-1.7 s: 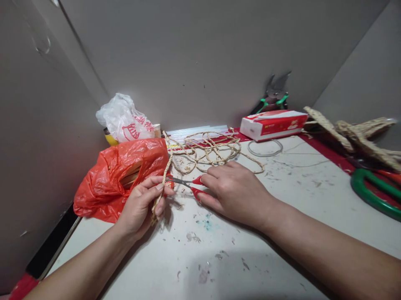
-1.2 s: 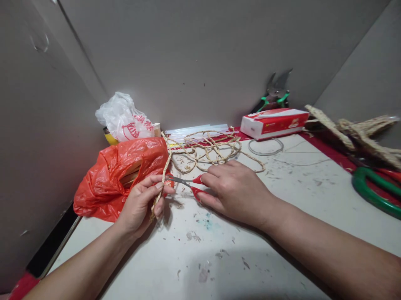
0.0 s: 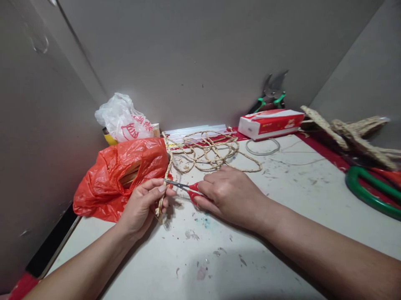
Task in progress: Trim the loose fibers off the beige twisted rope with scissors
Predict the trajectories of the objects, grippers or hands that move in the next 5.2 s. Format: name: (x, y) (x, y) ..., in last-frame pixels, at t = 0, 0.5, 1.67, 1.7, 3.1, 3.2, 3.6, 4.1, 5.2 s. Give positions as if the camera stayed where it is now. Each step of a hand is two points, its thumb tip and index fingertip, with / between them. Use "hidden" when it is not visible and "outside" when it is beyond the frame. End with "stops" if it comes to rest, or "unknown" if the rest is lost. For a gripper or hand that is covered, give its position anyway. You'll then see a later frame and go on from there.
small red-handled scissors: (186, 188) (185, 190) (191, 180) (190, 181) (188, 189) stops
left hand: (168, 187)/(167, 186) (169, 188)/(168, 188) (170, 189)/(167, 182) (170, 189)/(167, 182) (166, 189)/(171, 171) (167, 190)/(170, 170) (167, 188)/(169, 175) stops

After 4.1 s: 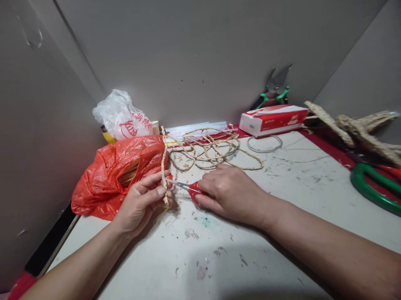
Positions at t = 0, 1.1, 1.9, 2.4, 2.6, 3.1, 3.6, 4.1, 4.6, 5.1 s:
small red-handled scissors: (188, 187) (187, 189) (187, 195) (187, 185) (177, 201) (180, 194) (189, 181) (188, 186) (190, 181) (196, 170)
left hand: (167, 190)/(169, 173) (166, 190)/(167, 172) (164, 191)/(165, 179) (169, 192)/(166, 193) (172, 197)/(169, 196) (173, 197)/(177, 197) (172, 193)/(170, 195) (172, 194)/(175, 188) (169, 192)/(171, 185) (172, 196)/(173, 188)
right hand: (196, 195)/(206, 197) (195, 198)/(206, 199) (196, 202)/(207, 204) (191, 197)/(205, 209) (187, 211)/(194, 220) (185, 211)/(190, 216) (188, 195)/(198, 203) (197, 194)/(206, 199) (194, 188)/(204, 193) (193, 177)/(202, 189)

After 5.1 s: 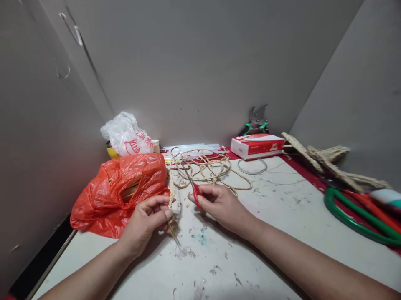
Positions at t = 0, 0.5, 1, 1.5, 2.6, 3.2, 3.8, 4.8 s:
small red-handled scissors: (194, 188) (192, 192) (178, 209) (185, 199) (192, 190) (183, 203) stops
left hand: (173, 212)/(173, 204) (187, 234)/(190, 227) (173, 214)/(177, 214) (173, 211)/(173, 214) (181, 224)/(187, 221) (164, 198)/(169, 195) (165, 201)/(168, 193) (166, 201)/(163, 198)
right hand: (191, 195)/(199, 206) (185, 198)/(195, 207) (176, 224)/(182, 232) (185, 214)/(191, 224) (191, 203)/(193, 208) (193, 213)/(199, 213) (190, 211)/(197, 211) (190, 214)/(198, 215)

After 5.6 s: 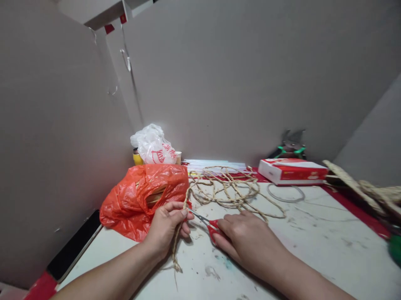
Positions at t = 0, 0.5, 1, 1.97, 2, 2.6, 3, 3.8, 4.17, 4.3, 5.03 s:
small red-handled scissors: (208, 223) (207, 220) (209, 218) stops
beige twisted rope: (214, 188) (219, 188) (224, 190) stops
left hand: (189, 210)/(187, 209) (193, 212)/(189, 208) (196, 214)/(191, 209) (191, 208)/(190, 206) (191, 208)/(190, 206) (192, 211)/(193, 207) (188, 212)/(192, 205) (191, 209)/(193, 208) (191, 207)/(193, 205) (191, 207)/(194, 205) (193, 211)/(195, 201)
right hand: (216, 231)/(224, 237) (216, 228)/(224, 234) (214, 229)/(223, 227) (216, 226)/(223, 228) (215, 226)/(223, 227) (216, 224)/(223, 228) (217, 224)/(225, 228) (215, 224)/(224, 230) (216, 225)/(224, 230) (214, 229)/(222, 229) (215, 228)/(222, 227)

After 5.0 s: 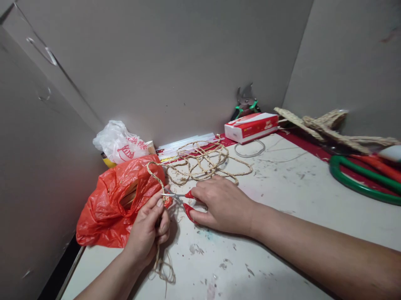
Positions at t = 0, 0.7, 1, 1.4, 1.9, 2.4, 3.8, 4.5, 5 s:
small red-handled scissors: (183, 199) (183, 198) (183, 201) (184, 195) (182, 188) (189, 177) (182, 202) (184, 201) (185, 198)
left hand: (164, 201)/(168, 190) (164, 201)/(168, 191) (162, 199)/(166, 188) (163, 201)/(168, 189) (185, 221)/(189, 212) (183, 220)/(187, 215) (165, 207)/(166, 197) (164, 203)/(165, 197) (166, 204)/(167, 194)
right hand: (190, 209)/(198, 205) (190, 206)/(199, 207) (191, 210)/(199, 207) (190, 202)/(200, 207) (191, 196)/(196, 206) (188, 189)/(197, 200) (193, 209)/(198, 204) (192, 206)/(199, 203) (193, 201)/(202, 204)

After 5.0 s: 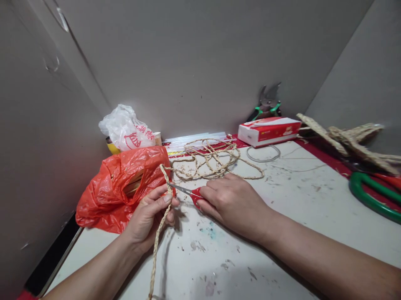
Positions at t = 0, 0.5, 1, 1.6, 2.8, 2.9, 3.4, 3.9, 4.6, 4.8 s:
right hand: (199, 197)/(208, 201) (198, 208)/(208, 212) (200, 205)/(212, 208) (197, 207)/(209, 210) (201, 208)/(209, 209) (200, 207)/(209, 209) (198, 207)/(209, 209) (199, 208)/(212, 210) (198, 200)/(211, 208) (201, 201)/(213, 207)

